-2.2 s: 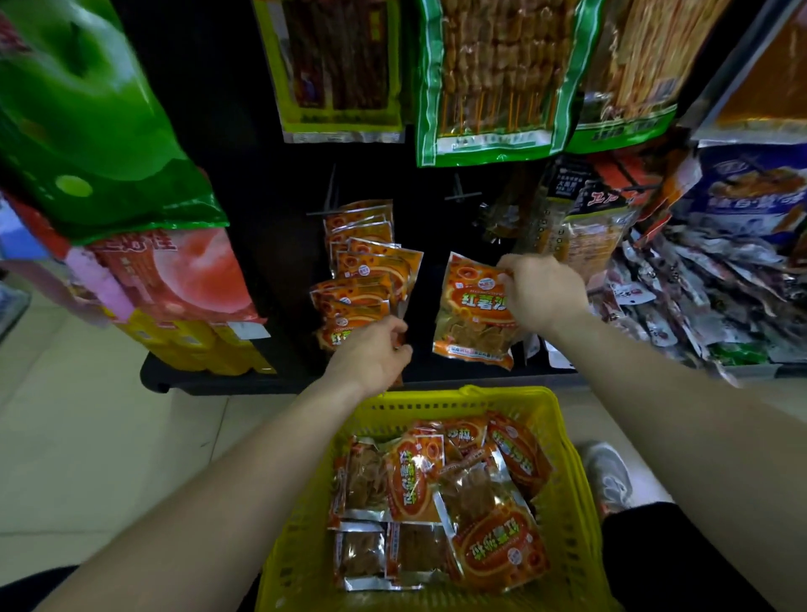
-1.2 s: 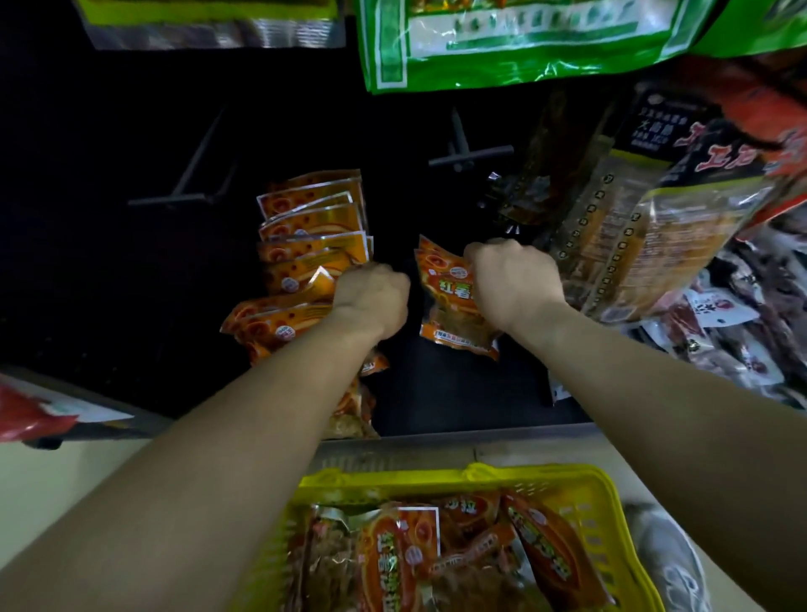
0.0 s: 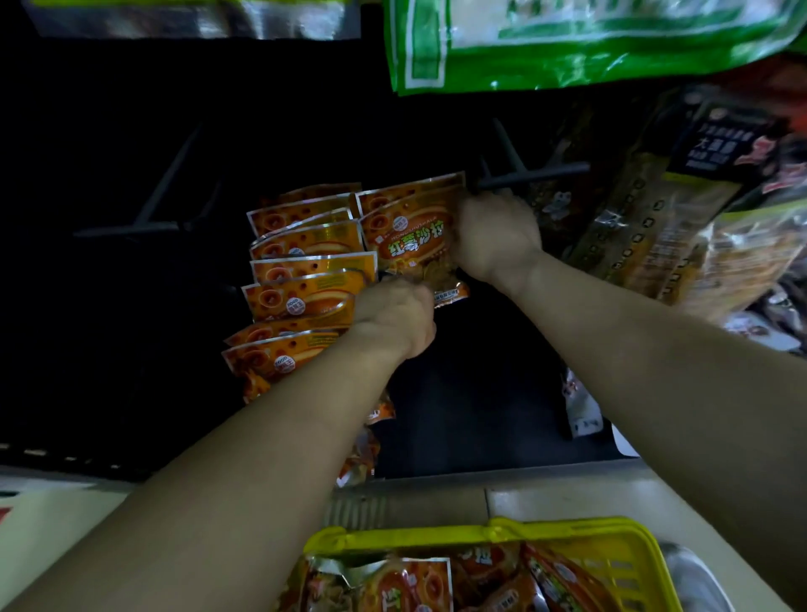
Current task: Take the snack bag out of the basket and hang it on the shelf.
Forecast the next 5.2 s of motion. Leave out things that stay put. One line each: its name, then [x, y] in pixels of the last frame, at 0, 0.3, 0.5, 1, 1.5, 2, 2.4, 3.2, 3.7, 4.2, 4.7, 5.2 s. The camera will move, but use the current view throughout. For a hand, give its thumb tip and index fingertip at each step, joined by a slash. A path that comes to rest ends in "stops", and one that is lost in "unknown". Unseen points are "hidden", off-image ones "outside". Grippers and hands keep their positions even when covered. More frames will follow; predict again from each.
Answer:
orange snack bag: [507, 597] [507, 597] [507, 597] [507, 597] outside outside [445, 605] outside [423, 606] [468, 464] stops
orange snack bag: [397, 587] [397, 587] [397, 587] [397, 587] outside outside outside outside outside outside outside [318, 600]
left hand: [423, 312]/[418, 293] [433, 320]/[425, 289] [435, 429]/[429, 365] outside outside/[366, 576] outside outside outside outside outside unknown
right hand: [459, 232]/[463, 212] [490, 286]/[500, 253] [539, 400]/[544, 344] outside/[520, 580] outside/[472, 606] outside outside outside outside outside unknown

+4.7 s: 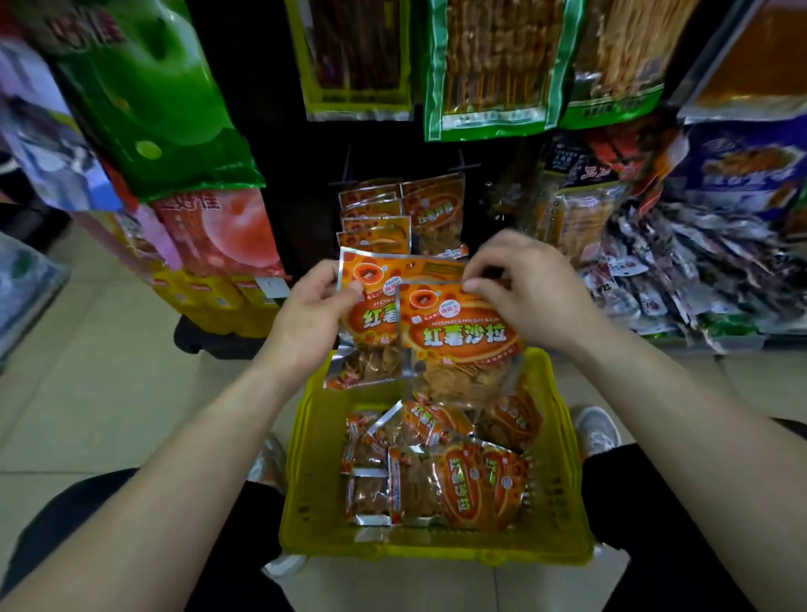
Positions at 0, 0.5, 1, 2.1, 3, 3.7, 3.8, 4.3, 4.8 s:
orange snack bag: [459, 343] [451, 318] [418, 298] [409, 305] [417, 317] [466, 271] [464, 262] [443, 240] [445, 231]
orange snack bag: [375, 315] [395, 286] [412, 293] [406, 299] [412, 313] [463, 266] [461, 257] [441, 236] [445, 224]
left hand: [357, 279]/[368, 274] [417, 272]/[409, 259] [392, 255]/[386, 245] [376, 249]/[377, 245] [395, 261]/[392, 254] [413, 294]/[413, 282] [428, 294]/[428, 283] [451, 269]/[444, 244] [454, 259]/[445, 231]
right hand: [464, 280]/[463, 283] [443, 252]/[466, 248] [451, 248]/[454, 253] [437, 246]/[442, 253] [427, 271]/[422, 264] [478, 229]/[471, 222] [474, 226]/[469, 219] [452, 213]/[449, 206] [471, 232]/[465, 213]

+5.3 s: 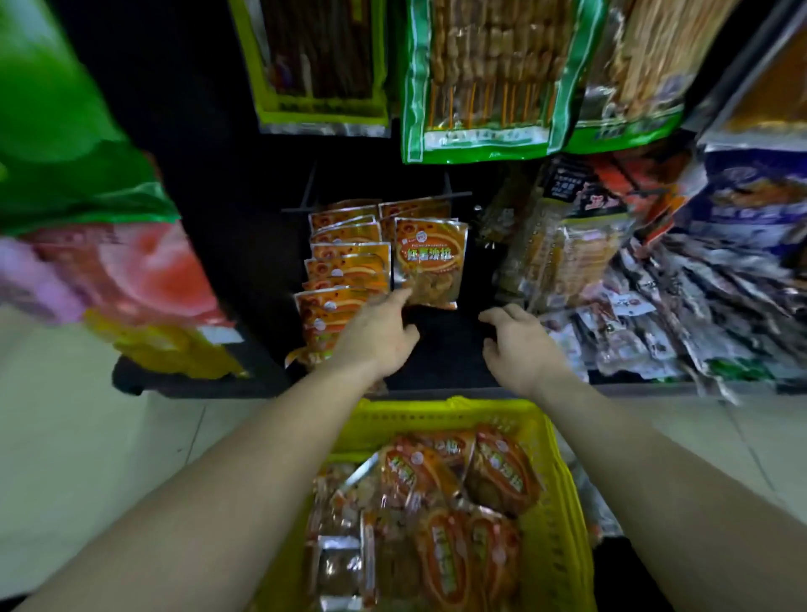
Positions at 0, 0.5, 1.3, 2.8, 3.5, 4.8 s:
orange snack bag: [425, 558] [425, 558] [430, 524] [416, 410] [389, 393] [382, 394]
orange snack bag: [406, 477] [406, 477] [401, 479] [363, 338] [375, 378] [378, 388]
left hand: [413, 323]/[409, 285] [377, 508]/[370, 481] [399, 475]/[389, 471] [389, 359]/[367, 318] [343, 318]/[347, 304] [329, 302]/[346, 314]
right hand: [488, 341]/[483, 314] [458, 501]/[466, 471] [459, 485]/[460, 474] [408, 335]/[450, 338] [416, 311]/[422, 303] [417, 308]/[414, 312]

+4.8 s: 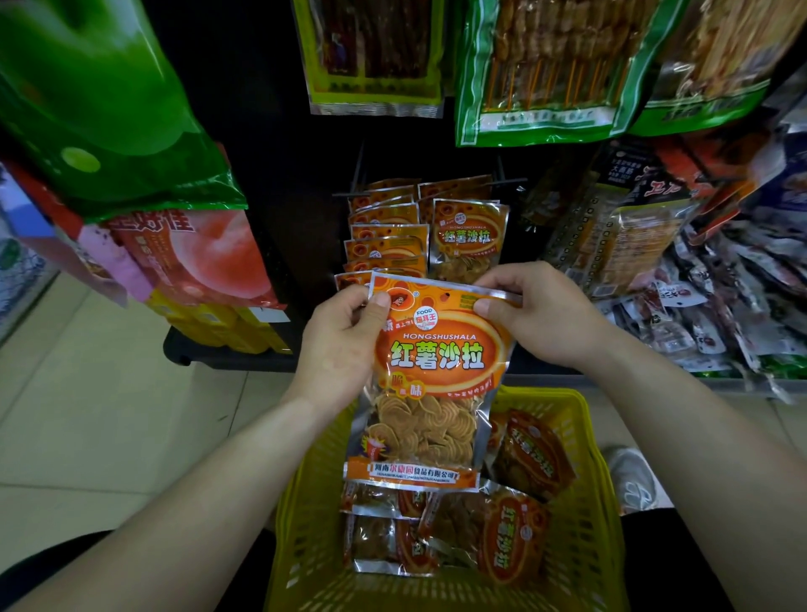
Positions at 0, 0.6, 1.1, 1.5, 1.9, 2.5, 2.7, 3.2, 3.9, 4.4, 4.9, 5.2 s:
orange snack bag: [429, 381] [430, 367] [431, 372] [457, 356] [496, 283] [467, 269] [465, 264] [467, 296] [467, 279] stops
orange snack bag: [426, 376] [430, 366] [431, 372] [457, 365] [493, 283] [465, 260] [465, 256] [468, 240] stops
orange snack bag: [484, 533] [484, 533] [484, 533] [484, 533] [484, 533] [484, 533] [484, 533] [484, 533] [484, 533] [469, 527] [492, 512] [504, 537]
left hand: [381, 290]/[396, 302] [383, 291]/[392, 307] [395, 300]/[405, 306] [418, 302]/[421, 310] [432, 336]/[433, 324] [486, 310]/[481, 279] [481, 306]/[480, 274] [485, 310]/[476, 274] [421, 481]/[417, 444] [438, 439]/[421, 418] [458, 444]/[425, 419] [447, 454]/[427, 429]
right hand: [468, 299]/[465, 303] [471, 298]/[462, 303] [472, 310]/[469, 318] [472, 311]/[476, 311] [507, 241]/[504, 234] [465, 233]/[466, 226] [480, 234]/[480, 207] [519, 265]/[518, 235] [503, 486]/[506, 458] [504, 514]/[498, 491] [521, 498]/[515, 464] [521, 497]/[495, 470]

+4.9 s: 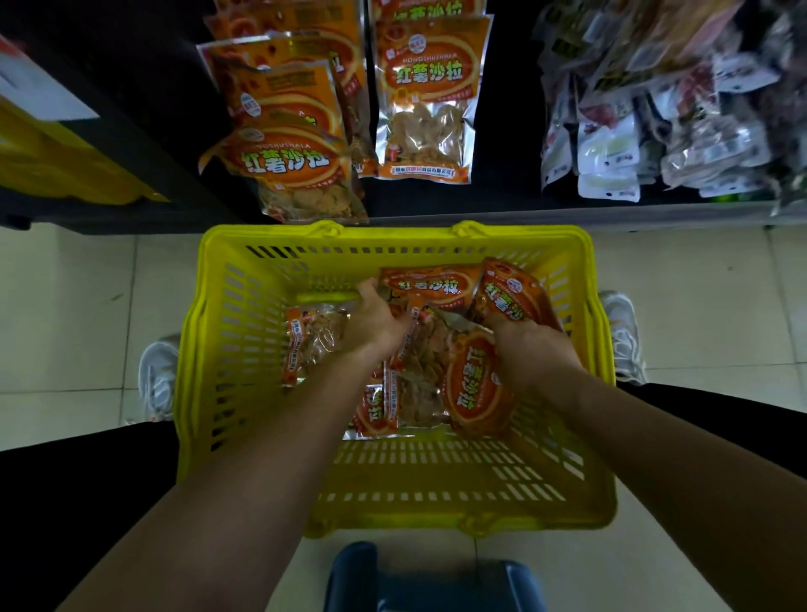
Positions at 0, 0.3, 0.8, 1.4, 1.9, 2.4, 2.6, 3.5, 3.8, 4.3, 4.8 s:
orange snack bag: [456, 370] [469, 391] [464, 354] [458, 307] [444, 271] [415, 208] [410, 191] [383, 198] [380, 204] [442, 159] [455, 100]
orange snack bag: [429, 293] [429, 300] [423, 313] [428, 302] [342, 262] [390, 193] [388, 151] [365, 161] [362, 170] [442, 131] [454, 75]
left hand: [419, 306]/[377, 279] [406, 317]/[380, 291] [419, 305]/[409, 302] [455, 300]/[441, 309] [363, 244]/[383, 222] [279, 35]/outside outside outside/[265, 3] outside/[281, 13] [296, 40]/[290, 31] [401, 149]/[405, 141]
right hand: [494, 360]/[488, 322] [494, 359]/[463, 331] [487, 314]/[481, 290] [470, 284]/[490, 277] [569, 215]/[610, 197] [483, 3]/[551, 56] outside [423, 7]/[480, 23] [415, 41]/[444, 37] outside outside

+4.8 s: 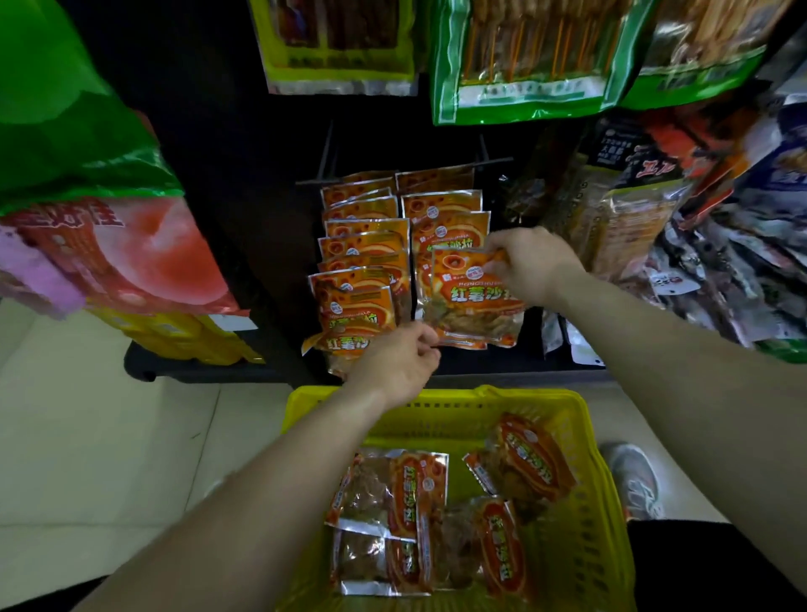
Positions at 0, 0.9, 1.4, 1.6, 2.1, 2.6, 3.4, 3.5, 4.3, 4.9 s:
orange snack bag: [472, 298] [456, 294] [454, 294] [454, 292] [448, 280] [450, 278] [451, 273] [453, 273] [458, 292] hidden
orange snack bag: [469, 298] [455, 294] [453, 294] [453, 292] [448, 278] [449, 276] [450, 271] [452, 271] [456, 290] hidden
left hand: [437, 346]/[440, 339] [465, 340]/[468, 315] [466, 338]/[467, 313] [465, 337]/[466, 311] [465, 327]/[458, 299] [463, 324]/[454, 294] [470, 323]/[457, 289] [469, 321]/[456, 288] [408, 468]/[391, 429] [397, 477]/[387, 439]
right hand: [484, 263]/[481, 253] [454, 265]/[450, 252] [456, 259]/[455, 252] [458, 258]/[451, 251] [460, 244]/[444, 228] [462, 243]/[458, 232] [467, 252]/[464, 211] [470, 253]/[470, 210] [504, 460]/[510, 419] [483, 526]/[478, 493]

